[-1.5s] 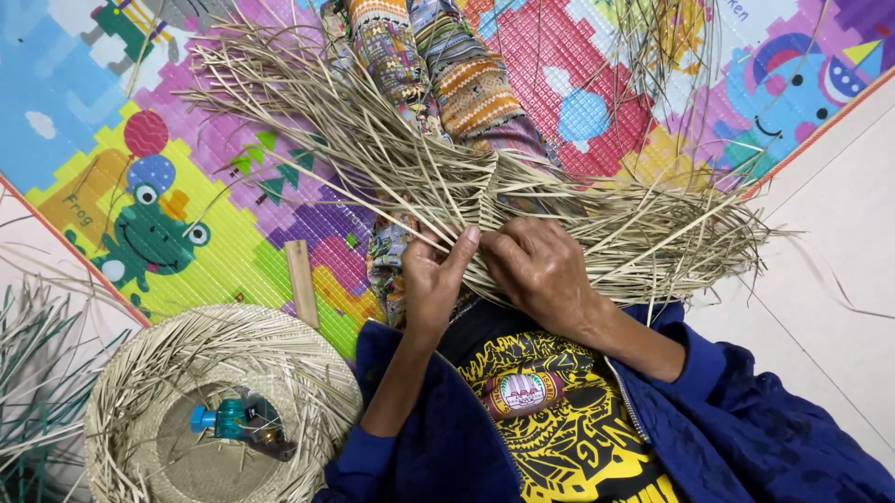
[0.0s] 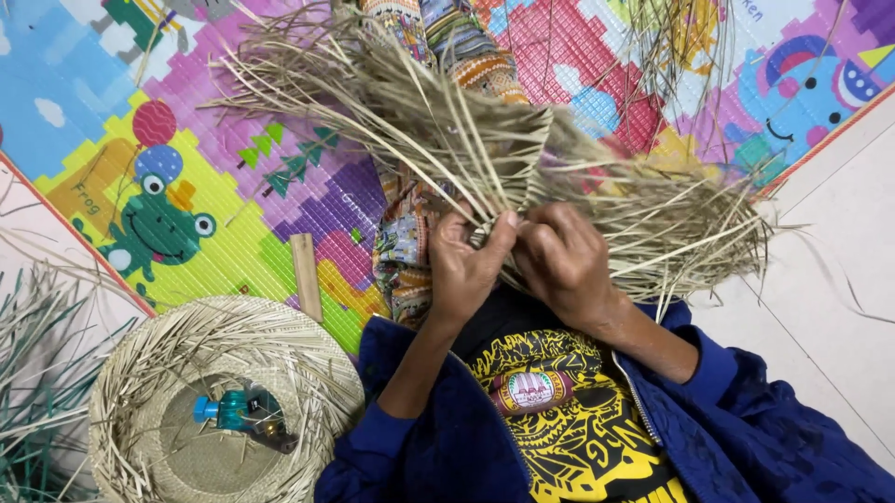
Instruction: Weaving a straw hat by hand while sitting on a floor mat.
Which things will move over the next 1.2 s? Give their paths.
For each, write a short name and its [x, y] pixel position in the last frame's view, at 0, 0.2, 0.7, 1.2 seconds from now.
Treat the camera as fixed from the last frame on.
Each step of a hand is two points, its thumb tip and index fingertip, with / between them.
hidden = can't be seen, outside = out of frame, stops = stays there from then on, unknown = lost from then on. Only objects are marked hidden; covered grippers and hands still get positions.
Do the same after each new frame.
partly woven straw bundle: [501, 170] [494, 182] [488, 187] [485, 184]
left hand: [515, 219]/[510, 211] [494, 224]/[489, 215] [494, 237]/[485, 224] [503, 228]/[489, 206]
right hand: [515, 231]/[520, 232] [505, 243]/[506, 240] [518, 223]/[500, 218] [514, 219]/[505, 216]

